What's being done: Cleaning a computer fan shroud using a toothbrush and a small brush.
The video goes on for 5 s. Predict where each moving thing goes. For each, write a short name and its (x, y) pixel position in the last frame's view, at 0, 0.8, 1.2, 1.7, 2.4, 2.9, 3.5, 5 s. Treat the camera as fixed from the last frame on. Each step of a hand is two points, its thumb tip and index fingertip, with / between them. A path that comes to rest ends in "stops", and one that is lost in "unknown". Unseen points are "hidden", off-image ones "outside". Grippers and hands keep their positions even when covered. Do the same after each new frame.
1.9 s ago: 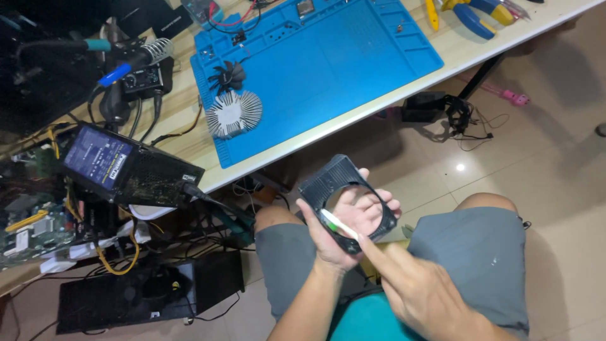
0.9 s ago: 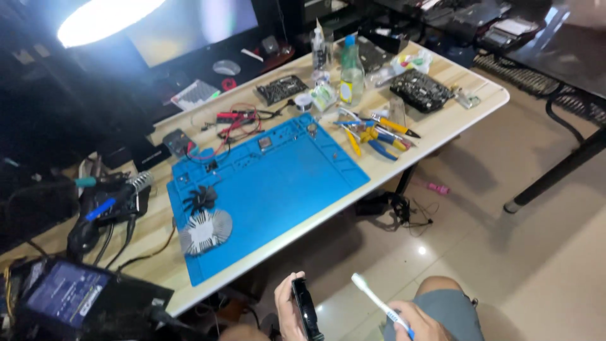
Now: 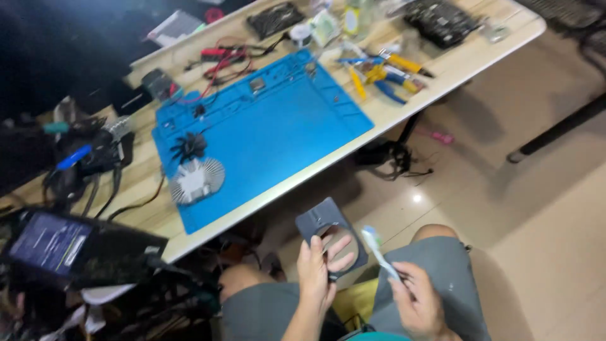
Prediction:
black plastic fan shroud: (331, 237) (350, 254) (352, 252) (330, 245) (274, 147) (280, 150) (280, 151) (286, 153)
white and blue toothbrush: (384, 262) (403, 254) (396, 249) (375, 248) (319, 110) (313, 110) (323, 116) (323, 116)
left hand: (315, 237)/(325, 231) (328, 252)/(339, 261) (353, 276)/(324, 237) (343, 264)/(331, 225) (264, 158)/(287, 134) (257, 150)/(286, 139) (266, 156)/(284, 136) (252, 149)/(293, 140)
right hand: (394, 284)/(397, 264) (389, 271)/(375, 260) (374, 274)/(375, 261) (380, 260)/(359, 244) (337, 126)/(319, 107) (323, 127)/(312, 106) (356, 67)/(360, 70) (311, 183)/(310, 180)

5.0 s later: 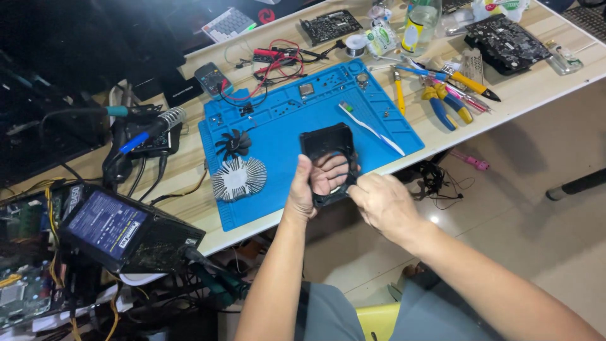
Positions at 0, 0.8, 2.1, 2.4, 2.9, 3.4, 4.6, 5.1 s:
small white cotton swab brush: hidden (355, 188) (352, 185) (351, 190) (326, 205) (323, 205) (322, 210) (336, 207)
left hand: (298, 155)/(338, 151) (292, 158)/(333, 150) (305, 160)/(337, 151) (300, 160)/(338, 152) (281, 163)/(338, 150) stops
right hand: (353, 197)/(352, 194) (360, 193)/(367, 197) (357, 189)/(362, 190) (354, 193)/(357, 193) (331, 208)/(327, 206) (330, 208)/(330, 207) (328, 211)/(328, 207) (347, 205)/(342, 205)

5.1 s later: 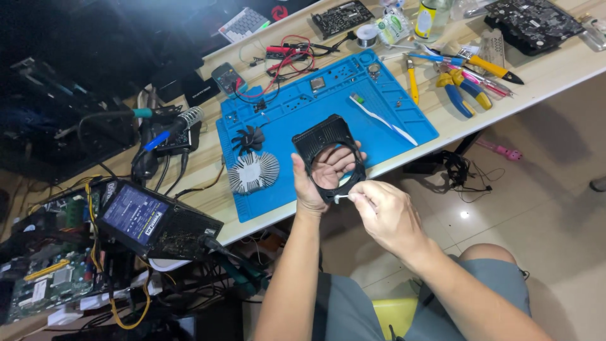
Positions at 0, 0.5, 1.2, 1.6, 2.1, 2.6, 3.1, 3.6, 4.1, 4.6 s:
black plastic fan shroud: (329, 158) (324, 172) (323, 216) (326, 224) (323, 227) (328, 229) (326, 231) (333, 232) (338, 220) (342, 217)
small white cotton swab brush: (345, 197) (334, 215) (355, 265) (348, 272) (368, 258) (356, 260) (365, 263) (366, 256) (372, 236) (370, 228)
left hand: (290, 157)/(342, 141) (280, 175)/(336, 156) (276, 226)/(332, 197) (284, 247)/(339, 201) (287, 253)/(337, 207) (289, 262)/(340, 206) (283, 264)/(346, 207) (296, 270)/(354, 208) (304, 238)/(350, 202) (312, 230)/(341, 198)
right hand: (355, 195)/(350, 195) (341, 221)/(340, 217) (370, 275)/(367, 272) (361, 277)/(360, 278) (375, 260)/(380, 266) (369, 259)/(365, 258) (376, 263)/(377, 264) (373, 263)/(377, 261) (379, 241)/(383, 235) (379, 232)/(379, 226)

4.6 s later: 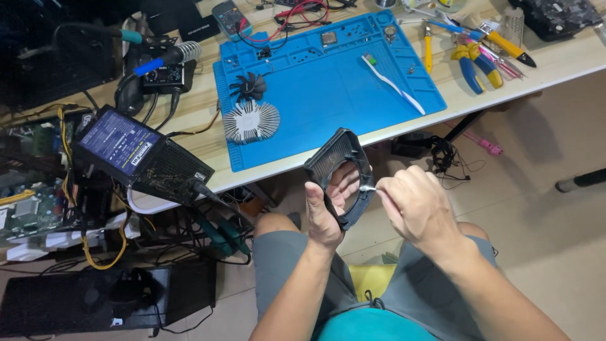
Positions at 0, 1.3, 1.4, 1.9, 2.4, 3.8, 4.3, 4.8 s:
black plastic fan shroud: (340, 177) (326, 179) (327, 178) (331, 181) (330, 180) (327, 123) (328, 125) (323, 123)
small white cotton swab brush: (370, 189) (395, 191) (392, 192) (372, 201) (395, 187) (354, 149) (352, 159) (370, 142)
left hand: (309, 187)/(340, 159) (283, 179)/(338, 158) (283, 178)/(341, 158) (289, 179)/(348, 161) (286, 174)/(348, 159) (288, 103)/(339, 106) (288, 107)/(340, 108) (280, 107)/(337, 104)
right hand: (380, 192)/(378, 188) (408, 199)/(410, 199) (405, 200)/(403, 196) (379, 204)/(382, 202) (412, 188)/(414, 190) (362, 152)/(367, 153) (356, 162)/(363, 158) (380, 143)/(381, 141)

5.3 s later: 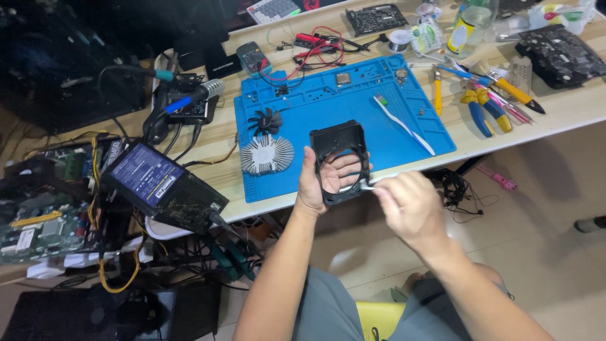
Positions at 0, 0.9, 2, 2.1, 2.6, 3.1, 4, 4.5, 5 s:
small white cotton swab brush: (369, 188) (361, 190) (346, 199) (352, 194) (348, 198) (327, 202) (338, 205) (404, 179) (427, 149)
left hand: (305, 145)/(354, 145) (308, 148)/(353, 149) (307, 151)/(351, 150) (307, 152)/(350, 151) (296, 150)/(350, 148) (288, 156)/(341, 150) (296, 157)/(349, 153) (289, 156)/(342, 151) (290, 155)/(341, 151)
right hand: (376, 191)/(375, 187) (368, 187)/(373, 192) (354, 200)/(353, 199) (362, 196)/(361, 194) (353, 200)/(355, 197) (331, 207)/(333, 202) (342, 211)/(348, 209) (410, 181)/(408, 178) (420, 131)/(425, 122)

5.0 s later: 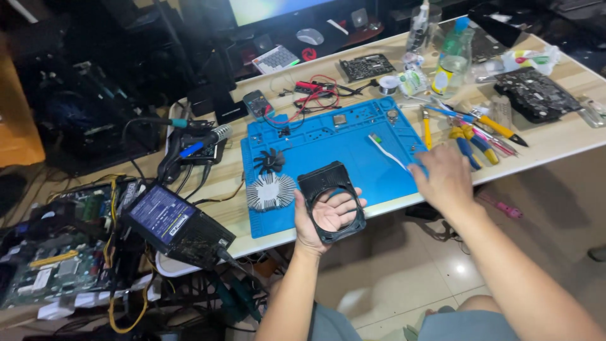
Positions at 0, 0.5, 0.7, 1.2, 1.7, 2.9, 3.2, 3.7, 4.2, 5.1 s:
black plastic fan shroud: (331, 202) (338, 204) (346, 222) (371, 283) (368, 280) (365, 290) (360, 287) (358, 288) (363, 295) (359, 301)
white and blue toothbrush: (398, 162) (405, 198) (397, 256) (412, 291) (389, 319) (402, 331) outside outside outside outside
small white cotton swab brush: (419, 183) (437, 157) stops
left hand: (292, 192)/(340, 187) (305, 196)/(356, 191) (317, 223)/(356, 209) (336, 270)/(384, 261) (343, 286)/(378, 259) (340, 312)/(376, 269) (336, 309)/(360, 260) (335, 319)/(356, 261) (333, 316)/(371, 266) (310, 300)/(375, 272)
right hand: (413, 166)/(417, 158) (427, 220)/(424, 209) (412, 289)/(407, 262) (455, 310)/(427, 291) outside/(401, 321) outside/(408, 333) outside outside outside outside

